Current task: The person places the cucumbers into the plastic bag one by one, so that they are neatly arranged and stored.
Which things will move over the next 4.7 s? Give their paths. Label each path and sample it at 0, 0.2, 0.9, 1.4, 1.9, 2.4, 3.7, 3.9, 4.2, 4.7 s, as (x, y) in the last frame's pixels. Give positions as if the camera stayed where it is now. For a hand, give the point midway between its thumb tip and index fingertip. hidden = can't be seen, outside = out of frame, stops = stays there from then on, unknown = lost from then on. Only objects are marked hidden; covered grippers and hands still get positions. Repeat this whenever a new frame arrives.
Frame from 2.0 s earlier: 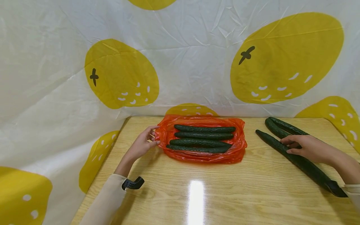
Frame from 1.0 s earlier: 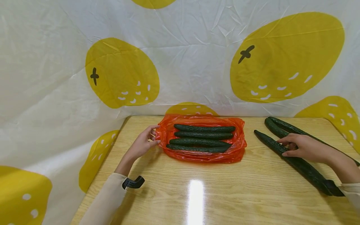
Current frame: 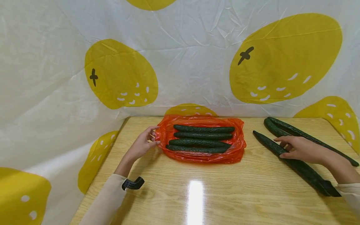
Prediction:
thick dark green cucumber: (292, 161) (291, 161) (289, 159) (286, 150) (275, 142) (264, 136) (225, 131) (217, 132) (209, 133) (199, 138)
right hand: (280, 149) (280, 150) (280, 151) (278, 145) (268, 138) (259, 134) (225, 132) (219, 133) (211, 135) (199, 138)

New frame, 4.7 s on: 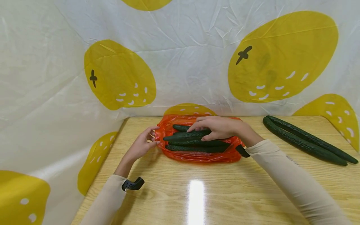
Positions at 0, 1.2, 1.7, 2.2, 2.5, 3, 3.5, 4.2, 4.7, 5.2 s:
thick dark green cucumber: (198, 137) (198, 144) stops
right hand: (198, 137) (195, 144) (202, 142) (225, 137) (237, 132) (256, 127) (272, 127) (283, 128) (288, 131) (291, 135)

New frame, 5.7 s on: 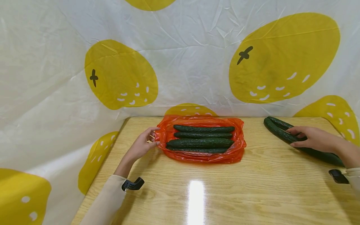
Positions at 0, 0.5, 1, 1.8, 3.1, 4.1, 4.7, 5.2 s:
curved green cucumber: (303, 146) (303, 147) (301, 148) (298, 149) (293, 151) (285, 140) (272, 134) (260, 132)
right hand: (292, 138) (293, 140) (292, 140) (291, 143) (289, 148) (279, 138) (266, 131) (253, 129)

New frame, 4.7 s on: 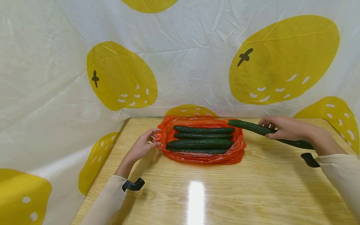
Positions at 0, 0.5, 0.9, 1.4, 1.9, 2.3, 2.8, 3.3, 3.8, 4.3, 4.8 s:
curved green cucumber: (271, 133) (259, 131) (249, 129) (238, 128) (224, 129) (215, 130) (207, 132) (203, 134) stops
right hand: (266, 132) (253, 130) (246, 128) (235, 128) (223, 129) (215, 131) (208, 132) (203, 133) (200, 135) (202, 134) (218, 130)

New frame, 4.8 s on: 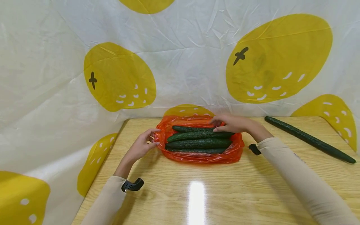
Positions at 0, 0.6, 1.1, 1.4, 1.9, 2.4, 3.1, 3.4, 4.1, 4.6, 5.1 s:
right hand: (215, 129) (235, 125) (251, 125) (261, 126) (274, 128) (285, 130) (294, 131) stops

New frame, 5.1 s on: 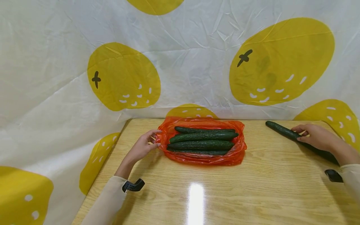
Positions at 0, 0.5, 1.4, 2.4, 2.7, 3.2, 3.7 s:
long slender dark cucumber: (309, 144) (307, 145) (305, 148) (301, 147) (298, 145) (290, 136) (279, 125)
right hand: (300, 134) (299, 139) (298, 142) (292, 139) (289, 136) (281, 130) (271, 128)

